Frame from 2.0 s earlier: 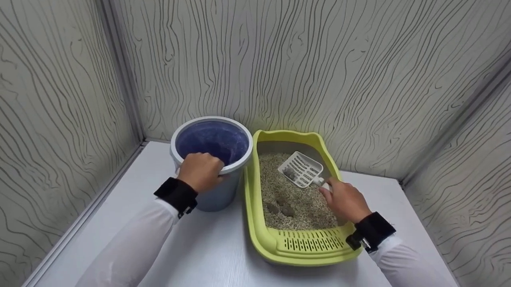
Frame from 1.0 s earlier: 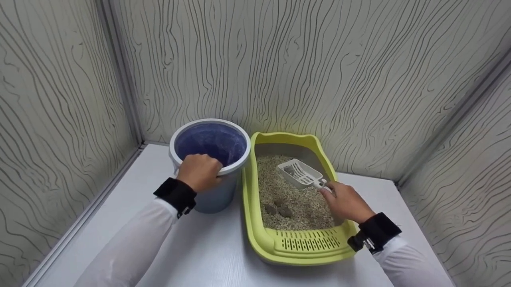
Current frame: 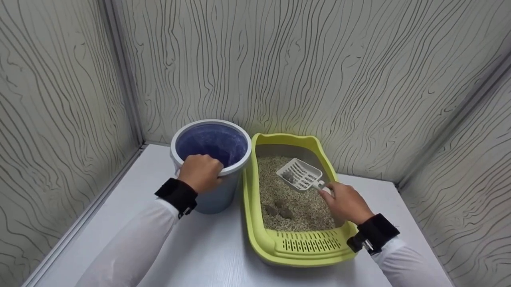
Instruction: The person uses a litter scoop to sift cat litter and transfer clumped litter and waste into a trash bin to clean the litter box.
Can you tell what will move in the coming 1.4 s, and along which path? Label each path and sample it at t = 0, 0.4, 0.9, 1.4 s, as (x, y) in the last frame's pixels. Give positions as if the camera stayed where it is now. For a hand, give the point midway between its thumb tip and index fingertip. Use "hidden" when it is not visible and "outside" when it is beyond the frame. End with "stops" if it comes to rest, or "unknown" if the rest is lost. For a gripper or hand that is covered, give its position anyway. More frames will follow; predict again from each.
white slotted litter scoop: (302, 175) (300, 174) (303, 163) hidden
small gray litter clump: (287, 175) (286, 173) (290, 161) hidden
right hand: (327, 200) (327, 199) (330, 188) unknown

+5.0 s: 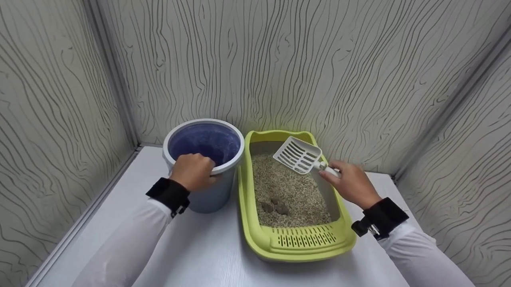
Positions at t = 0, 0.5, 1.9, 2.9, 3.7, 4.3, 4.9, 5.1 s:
white slotted litter scoop: (299, 156) (313, 159) (317, 171) (321, 176) (334, 175) (339, 163) (343, 175) (346, 170)
yellow-green litter box: (293, 196) (293, 196) (294, 196) (298, 198) (308, 204) (309, 204) (316, 204) (314, 205)
left hand: (219, 184) (226, 186) (260, 232) (260, 226) (261, 220) (262, 221) (260, 204) (271, 220)
right hand: (329, 180) (339, 188) (339, 200) (347, 210) (356, 209) (361, 196) (365, 209) (366, 202)

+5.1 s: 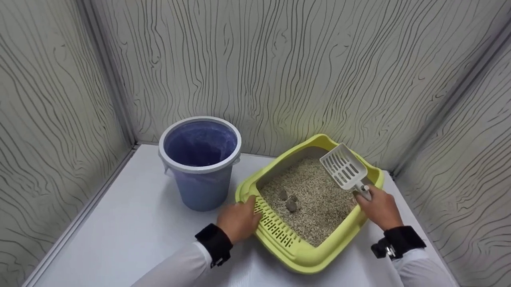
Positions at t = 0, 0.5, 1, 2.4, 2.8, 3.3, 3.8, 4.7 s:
white slotted litter scoop: (345, 168) (355, 163) (358, 171) (347, 182) (343, 184) (342, 179) (338, 157) (330, 173)
yellow-green litter box: (310, 202) (310, 201) (315, 198) stops
left hand: (265, 214) (269, 222) (262, 202) (262, 212) (259, 210) (266, 215) (226, 172) (213, 183)
right hand: (365, 202) (373, 200) (373, 211) (370, 224) (365, 227) (364, 211) (365, 186) (355, 188)

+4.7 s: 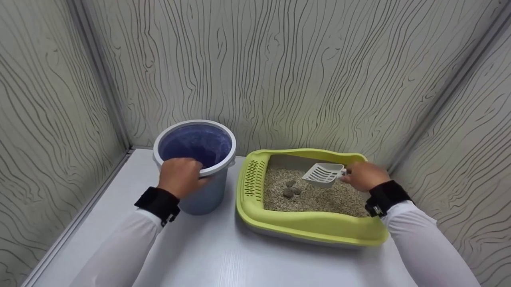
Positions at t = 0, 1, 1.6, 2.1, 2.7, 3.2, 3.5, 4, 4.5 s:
white slotted litter scoop: (324, 174) (306, 188) (315, 174) (321, 165) (320, 165) (317, 170) stops
small gray litter clump: (297, 191) (294, 188) (304, 175) (312, 162) (312, 169) (303, 173) stops
right hand: (349, 188) (328, 195) (342, 187) (348, 184) (347, 184) (344, 188) stops

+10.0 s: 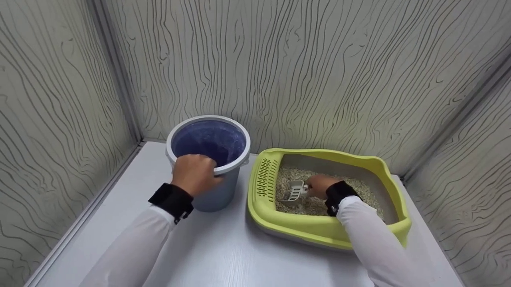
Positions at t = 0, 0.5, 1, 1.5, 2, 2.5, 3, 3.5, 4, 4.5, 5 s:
white slotted litter scoop: (296, 191) (309, 185) (326, 171) (329, 159) (330, 156) (327, 163) (325, 172) stops
round gray litter clump: (287, 195) (297, 184) (308, 172) (321, 160) (328, 156) (330, 174) (330, 179) (330, 175) (317, 164) (316, 163) (326, 166)
right hand: (315, 202) (336, 196) (357, 191) (358, 187) (358, 185) (357, 189) (356, 195) stops

